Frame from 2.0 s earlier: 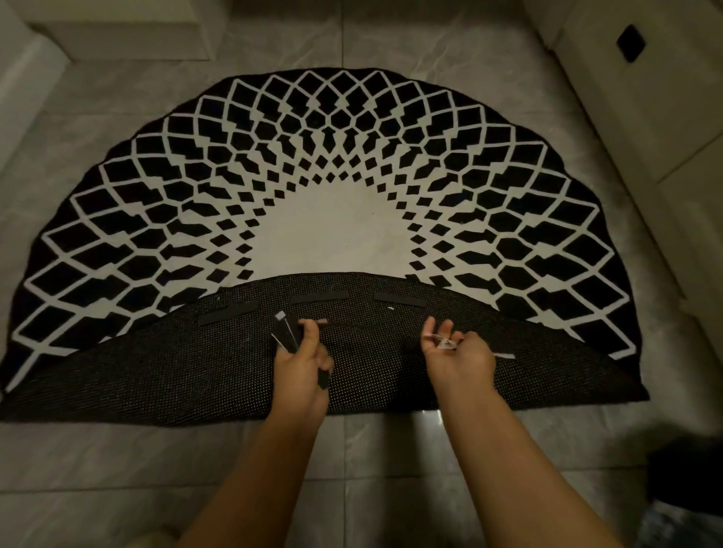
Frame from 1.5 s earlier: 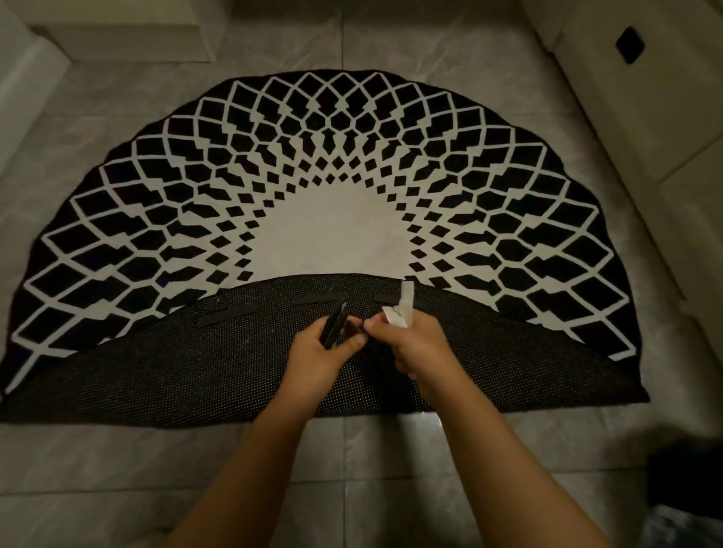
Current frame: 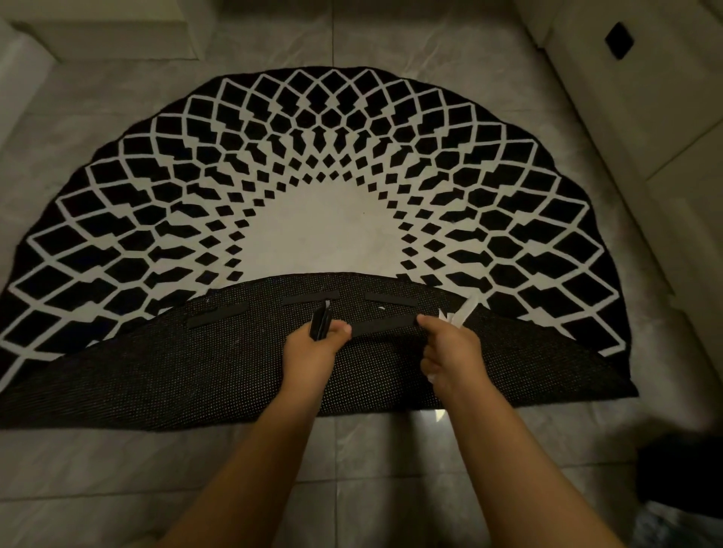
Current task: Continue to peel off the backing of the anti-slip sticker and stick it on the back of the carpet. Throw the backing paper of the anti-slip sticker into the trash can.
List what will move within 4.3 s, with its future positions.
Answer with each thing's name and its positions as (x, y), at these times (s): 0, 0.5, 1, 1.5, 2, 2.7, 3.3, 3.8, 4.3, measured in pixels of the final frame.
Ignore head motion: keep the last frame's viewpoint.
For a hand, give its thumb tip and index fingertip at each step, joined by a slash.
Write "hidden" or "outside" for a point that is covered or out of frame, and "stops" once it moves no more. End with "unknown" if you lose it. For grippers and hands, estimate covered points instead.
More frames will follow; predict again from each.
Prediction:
bunch of black anti-slip stickers: (321, 321) (374, 294) (445, 283) (445, 292) (449, 294) (422, 288) (437, 300) outside outside
black anti-slip sticker strip: (383, 327) (428, 316) (477, 312) (472, 318) (471, 318) (467, 316) (467, 316) hidden hidden
bunch of white backing papers: (460, 313) (498, 317) (526, 315) (515, 310) (510, 313) (521, 302) (624, 235) outside outside
left hand: (346, 326)/(348, 325) (400, 310)/(395, 304) (449, 298)/(448, 296) (443, 301)/(442, 303) (443, 306)/(441, 308) (432, 296)/(426, 305) (454, 299)/(457, 324) outside outside
right hand: (417, 319)/(426, 323) (459, 314)/(469, 318) (510, 325)/(512, 332) (508, 321)/(507, 327) (508, 329)/(508, 332) (515, 319)/(515, 318) (578, 228)/(585, 275) outside outside

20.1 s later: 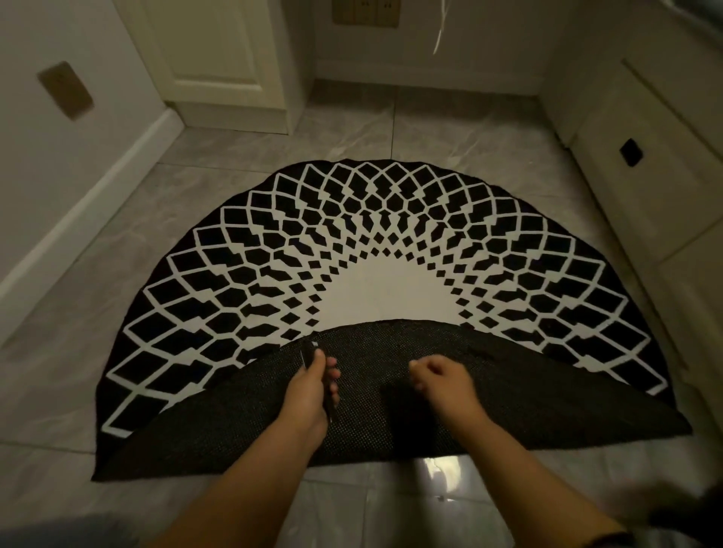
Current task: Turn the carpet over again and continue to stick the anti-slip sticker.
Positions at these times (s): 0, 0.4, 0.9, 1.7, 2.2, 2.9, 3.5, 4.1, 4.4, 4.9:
bunch of black anti-slip stickers: (312, 358) (347, 403) (343, 412) (329, 416) (334, 416) (334, 413) (332, 414) (330, 412) (323, 408) (324, 408)
black anti-slip sticker strip: hidden hidden (364, 403) (370, 411) (362, 421) (363, 419) (362, 413) (356, 427) (360, 421) (356, 417)
single white backing paper strip: hidden hidden hidden hidden hidden hidden hidden (352, 439) (356, 426) (364, 405)
left hand: (322, 352)/(339, 363) (354, 399)/(375, 401) (364, 413)/(368, 412) (351, 412)/(360, 422) (364, 416)/(373, 417) (361, 414)/(372, 416) (358, 424)/(364, 416) (352, 420)/(365, 417) (350, 415)/(364, 414) (351, 414)/(359, 407)
right hand: (413, 362)/(409, 373) (390, 374)/(385, 376) (377, 386)/(373, 396) (392, 373)/(385, 379) (376, 388)/(371, 374) (378, 374)/(383, 387) (371, 383)/(371, 396) (372, 391)/(372, 400) (372, 397)/(373, 404) (358, 389)/(365, 405)

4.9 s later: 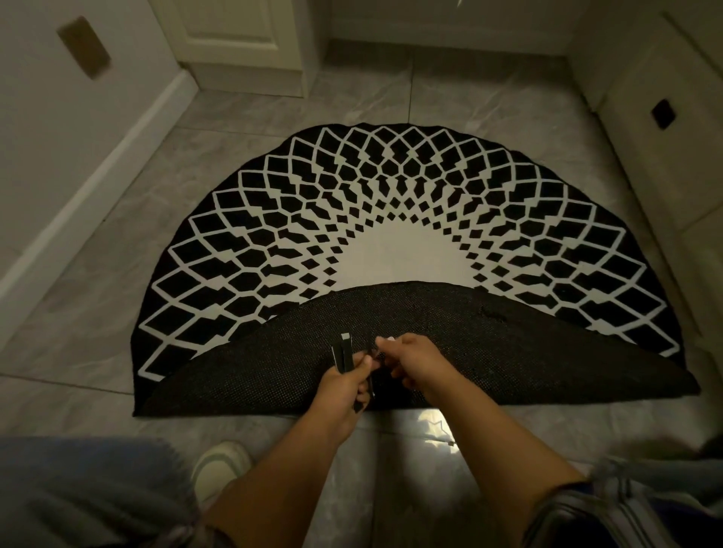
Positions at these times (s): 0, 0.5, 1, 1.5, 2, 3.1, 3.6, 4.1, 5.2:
bunch of black anti-slip stickers: (343, 356) (330, 353) (355, 367) (334, 348) (312, 352) (255, 327) (262, 325) (266, 323) (289, 315)
black anti-slip sticker strip: (374, 364) (368, 349) (376, 362) (377, 354) (359, 348) (294, 322) (293, 322) (293, 320) (318, 306)
single white backing paper strip: (382, 353) (416, 379) (432, 393) (431, 388) (417, 383) (333, 302) (327, 302) (320, 311) (368, 344)
left hand: (369, 361)/(376, 356) (357, 353)/(363, 347) (364, 370)/(363, 357) (354, 350)/(344, 347) (331, 354)/(327, 353) (270, 330)/(268, 332) (270, 333)/(271, 338) (268, 337)/(272, 342) (288, 299)/(309, 307)
right hand: (377, 338)/(382, 353) (410, 327)/(420, 329) (384, 356)/(389, 354) (394, 349)/(397, 347) (385, 342)/(388, 340) (322, 306)/(320, 310) (320, 311)/(317, 312) (318, 313)/(315, 306) (347, 301)/(342, 305)

